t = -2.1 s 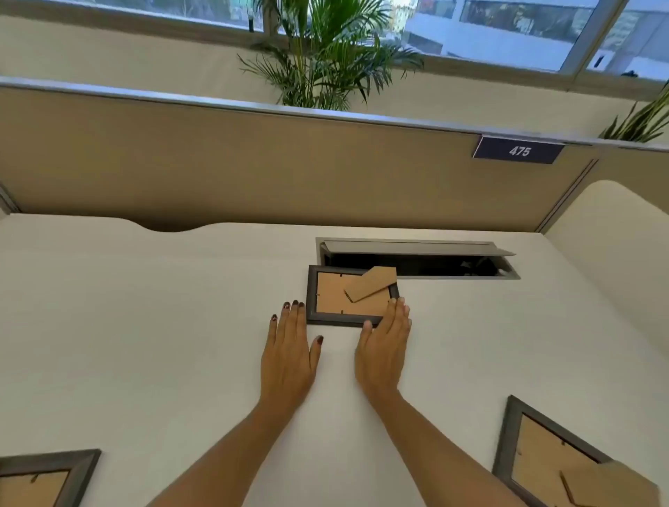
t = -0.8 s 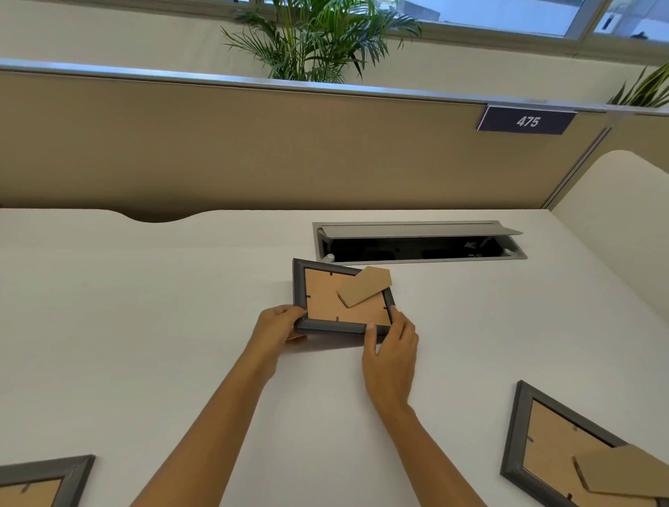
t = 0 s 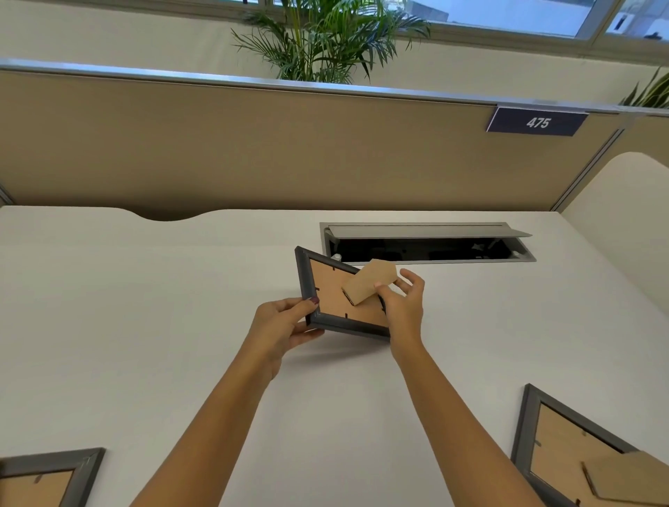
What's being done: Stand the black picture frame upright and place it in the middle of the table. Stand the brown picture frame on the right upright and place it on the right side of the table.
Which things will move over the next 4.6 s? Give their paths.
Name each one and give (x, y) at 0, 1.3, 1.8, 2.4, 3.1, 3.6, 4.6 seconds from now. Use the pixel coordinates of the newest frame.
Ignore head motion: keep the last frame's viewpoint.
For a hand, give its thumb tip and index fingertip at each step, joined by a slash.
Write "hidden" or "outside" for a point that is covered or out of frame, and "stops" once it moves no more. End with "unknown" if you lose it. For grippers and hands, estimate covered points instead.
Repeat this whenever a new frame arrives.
black picture frame with birthday print: (346, 296) (397, 283) (399, 293) (398, 292) (378, 265) stops
left hand: (316, 302)/(317, 307) (367, 269)/(387, 275) (367, 275)/(364, 265) (348, 306)/(344, 295) (339, 306)/(328, 285) (338, 336)/(319, 307) (537, 497)/(509, 436)
right hand: (377, 283)/(402, 270) (400, 315)/(400, 294) (430, 308)/(419, 293) (400, 329)/(413, 312) (393, 296)/(404, 290) (418, 309)/(425, 299) outside

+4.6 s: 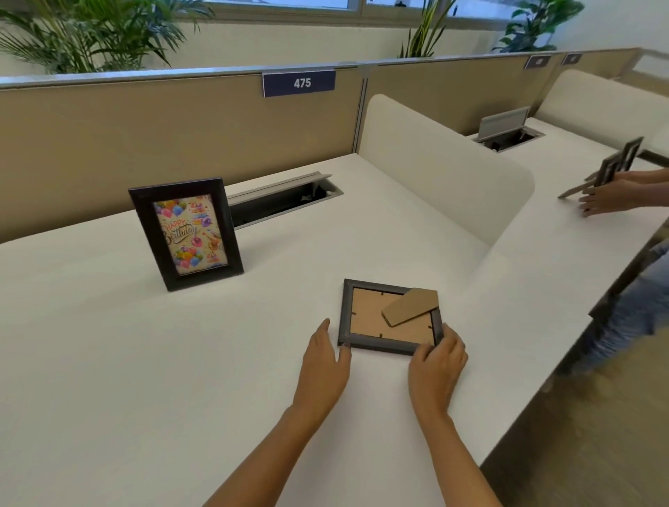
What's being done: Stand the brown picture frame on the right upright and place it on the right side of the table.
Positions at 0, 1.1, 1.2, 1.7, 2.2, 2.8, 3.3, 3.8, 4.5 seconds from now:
brown picture frame with flower print: (391, 317) (368, 317) (366, 317) (350, 312) (364, 313) (388, 307) (402, 284) stops
left hand: (345, 342)/(326, 316) (337, 311)/(340, 311) (339, 308)/(338, 307) (352, 294)/(335, 290) (388, 296)/(367, 285) (403, 292)/(387, 282) (339, 330)/(339, 321) (309, 348)/(312, 337) (44, 483)/(47, 453)
right hand: (430, 346)/(443, 327) (405, 333)/(409, 326) (402, 321)/(410, 316) (388, 311)/(418, 298) (382, 324)/(383, 313) (388, 341)/(394, 316) (421, 297)/(421, 282) (384, 352)/(407, 338) (147, 480)/(123, 460)

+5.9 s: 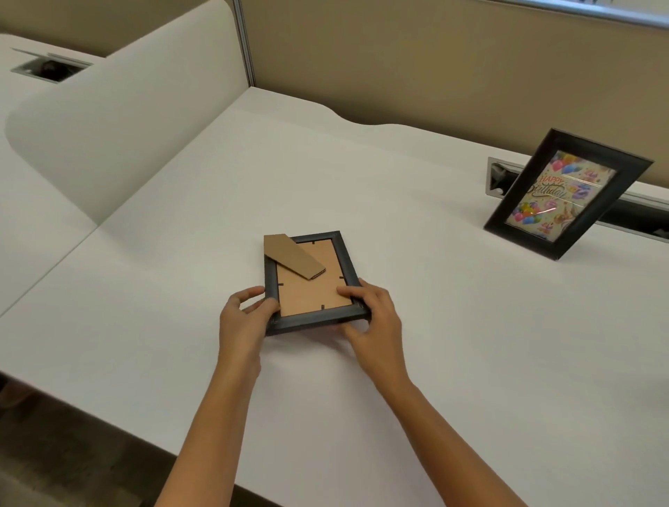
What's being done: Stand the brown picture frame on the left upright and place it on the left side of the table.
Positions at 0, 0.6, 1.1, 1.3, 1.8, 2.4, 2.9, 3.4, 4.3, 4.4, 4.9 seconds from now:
brown picture frame with emoji print: (311, 280) (335, 290) (330, 286) (328, 283) (329, 281) (326, 279) (326, 279) (325, 261) (303, 124) (300, 119) (295, 117)
left hand: (277, 304)/(264, 288) (274, 284)/(290, 293) (275, 273)/(306, 272) (272, 276)/(283, 285) (270, 279)/(292, 283) (267, 285)/(289, 276) (283, 307)/(282, 293) (278, 291)/(278, 275) (265, 142)/(267, 133) (262, 136)/(265, 126) (261, 131)/(263, 122)
right hand: (337, 323)/(339, 288) (366, 293)/(368, 279) (366, 252)/(368, 249) (362, 252)/(362, 245) (354, 297)/(362, 298) (361, 303)/(364, 293) (372, 297)/(372, 285) (368, 286)/(370, 274) (328, 156)/(333, 150) (323, 149)/(329, 143) (317, 145)/(322, 140)

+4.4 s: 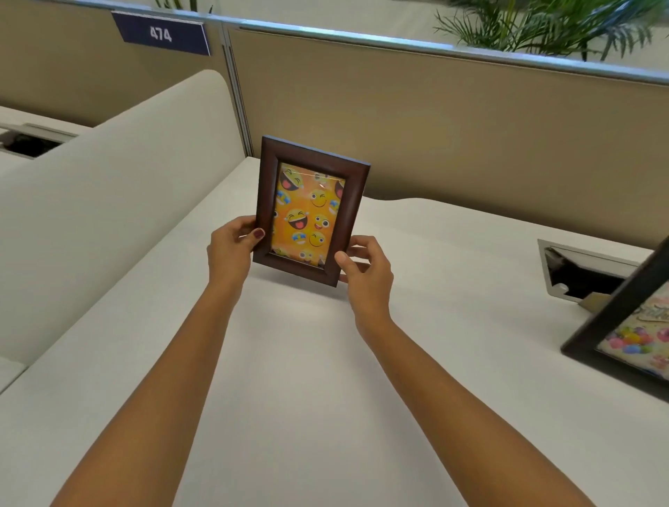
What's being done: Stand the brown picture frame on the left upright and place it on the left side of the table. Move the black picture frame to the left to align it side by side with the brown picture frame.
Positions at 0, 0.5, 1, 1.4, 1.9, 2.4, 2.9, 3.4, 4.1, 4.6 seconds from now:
black picture frame with birthday print: (645, 326) (645, 326) (645, 326) (645, 326) (645, 326) (645, 326) (666, 323) (600, 311) (414, 238) (391, 235)
brown picture frame with emoji print: (307, 214) (300, 207) (295, 208) stops
left hand: (258, 233)/(262, 219) (257, 221)/(260, 209) (256, 234)/(257, 224) (258, 237)/(250, 222) (390, 276)/(382, 249) (575, 317)/(589, 308) (581, 327)/(593, 311) (520, 314)/(535, 297) (358, 272)/(358, 252) (339, 283)/(286, 262)
right hand: (338, 251)/(346, 243) (329, 240)/(336, 234) (330, 253)/(334, 242) (331, 254)/(337, 241) (456, 289)/(473, 274) outside outside (618, 364)/(641, 354) (441, 283)/(456, 271) (417, 275)/(431, 263)

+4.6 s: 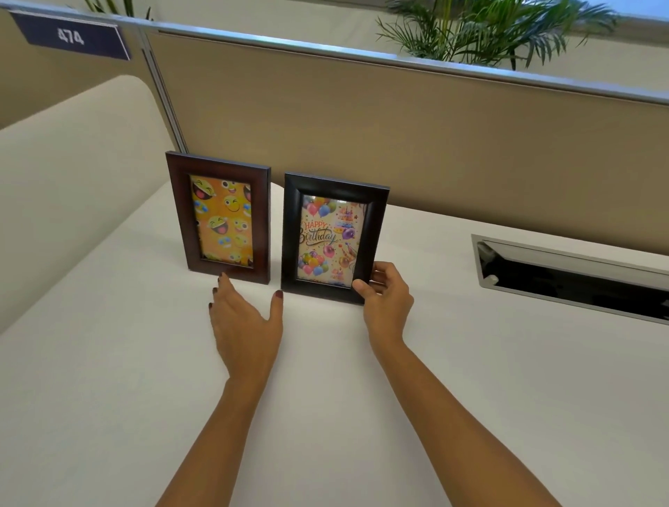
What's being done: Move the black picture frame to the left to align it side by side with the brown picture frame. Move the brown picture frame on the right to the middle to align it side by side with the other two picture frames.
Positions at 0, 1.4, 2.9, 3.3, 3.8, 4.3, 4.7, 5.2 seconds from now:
black picture frame with birthday print: (330, 240) (311, 237) stops
brown picture frame with flower print: hidden hidden outside outside (502, 342) (447, 296) (444, 288) (430, 269)
left hand: (277, 293)/(220, 276) (388, 330)/(357, 298) outside outside (451, 359)/(455, 335) (398, 313)/(395, 291) (396, 304)/(390, 283) (384, 310)/(308, 284)
right hand: (356, 279)/(369, 266) (469, 336)/(478, 318) outside outside (571, 403)/(575, 380) (499, 333)/(504, 317) (492, 326)/(496, 311) (462, 316)/(468, 303)

